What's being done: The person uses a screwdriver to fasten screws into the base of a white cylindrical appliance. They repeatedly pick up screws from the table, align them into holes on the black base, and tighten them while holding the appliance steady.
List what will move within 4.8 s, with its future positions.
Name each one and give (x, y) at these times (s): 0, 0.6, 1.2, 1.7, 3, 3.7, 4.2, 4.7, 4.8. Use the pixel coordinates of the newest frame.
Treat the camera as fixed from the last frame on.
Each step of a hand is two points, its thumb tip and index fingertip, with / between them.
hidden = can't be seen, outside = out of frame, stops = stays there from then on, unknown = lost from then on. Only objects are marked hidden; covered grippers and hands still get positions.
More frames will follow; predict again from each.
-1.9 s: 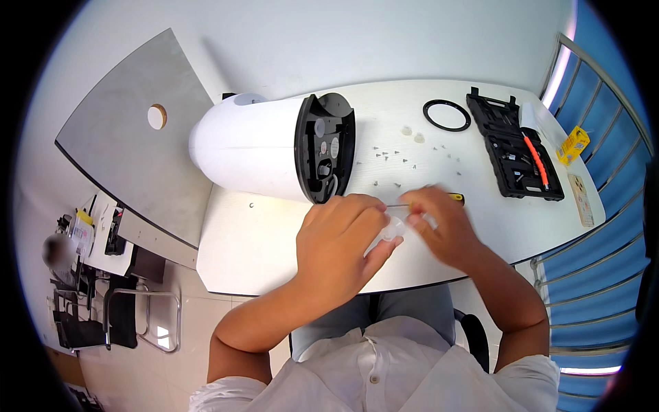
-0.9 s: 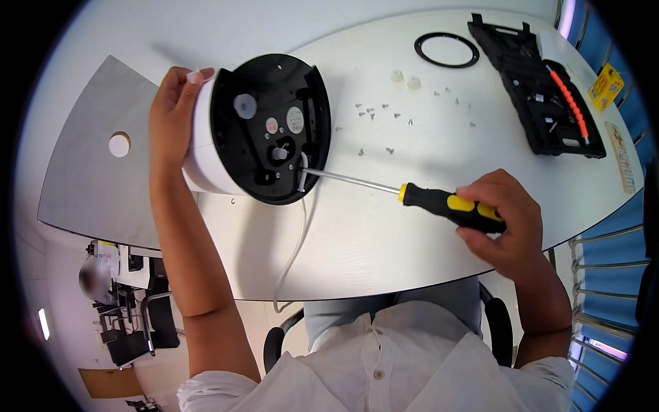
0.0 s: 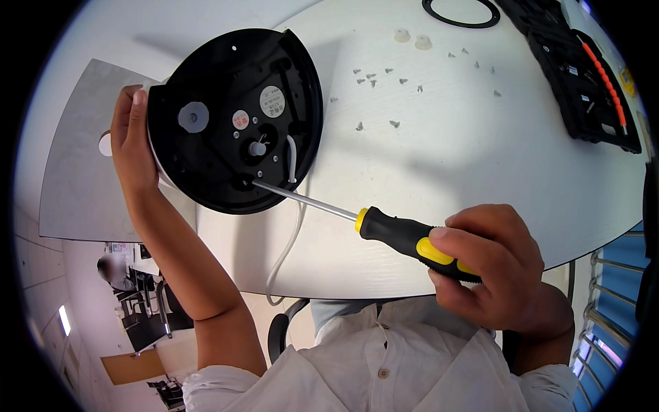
white cylindrical appliance with black base: (229, 124) (229, 124) (230, 125) (230, 129) (213, 135) stops
black and yellow screwdriver: (373, 224) (374, 228) (369, 221) (377, 202) (379, 211) (382, 202) (372, 210) (376, 194) (374, 202)
left hand: (135, 91)/(153, 88) (135, 91)/(154, 90) (140, 96)/(153, 90) (147, 94)/(161, 106) (155, 101)/(167, 112) stops
right hand: (441, 262)/(438, 232) (442, 262)/(434, 242) (447, 260)/(434, 215) (445, 231)/(437, 205) (448, 245)/(438, 203) (454, 234)/(462, 172) (459, 261)/(471, 198) (472, 218)/(477, 150) (465, 229)/(477, 159)

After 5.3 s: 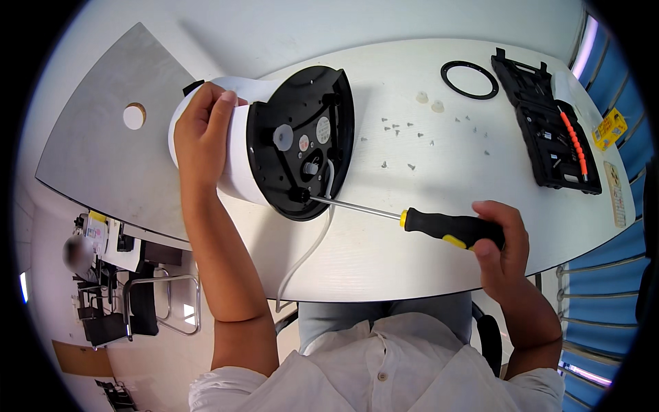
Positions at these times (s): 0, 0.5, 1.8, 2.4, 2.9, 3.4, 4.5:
black and yellow screwdriver: (411, 219) (406, 214) (416, 216) (417, 210) (420, 211) (423, 208) (421, 200)
left hand: (227, 93)/(233, 107) (230, 86)/(235, 100) (238, 83)/(240, 94) unknown
right hand: (469, 245)/(481, 199) (464, 240)/(474, 199) (489, 231)/(489, 184) (476, 233)/(477, 197) (475, 230)/(487, 189) (491, 226)/(488, 191) (483, 218)/(485, 186)

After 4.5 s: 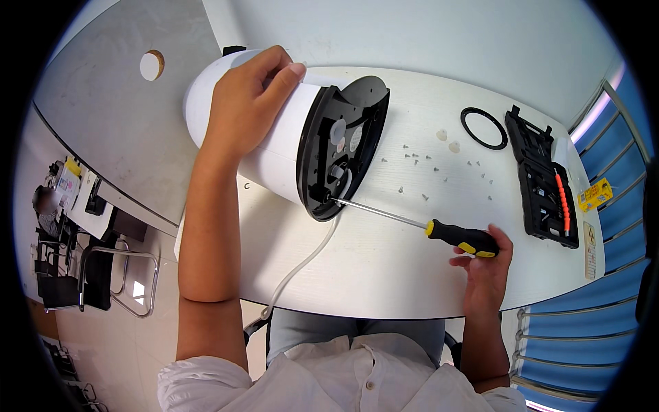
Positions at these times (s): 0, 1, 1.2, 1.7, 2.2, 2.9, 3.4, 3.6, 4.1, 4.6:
black and yellow screwdriver: (432, 229) (431, 232) (433, 231) (482, 227) (507, 197) (499, 213) (498, 220) (497, 219) (497, 224) (490, 209)
translucent suction cup foot: hidden hidden hidden (271, 40) (374, 186) (379, 200) (380, 204) (381, 207) (381, 214) (382, 218)
small silver screw: hidden hidden hidden (380, 175) (391, 186) (380, 200) hidden hidden hidden hidden
left hand: (300, 69)/(289, 79) (297, 68)/(288, 79) (298, 69)/(287, 79) (277, 50)/(273, 40) (357, 182)/(381, 197) (360, 193)/(379, 206) (375, 205)/(377, 208) (380, 211)/(380, 209) (386, 227)/(382, 213) (390, 226)/(380, 215)
right hand: (488, 253)/(489, 226) (489, 250)/(484, 232) (490, 249)/(486, 232) (540, 254)/(530, 233) (572, 208)/(561, 187) (575, 223)/(565, 198) (573, 234)/(565, 206) (572, 233)/(566, 205) (573, 231)/(563, 203) (555, 198)/(543, 184)

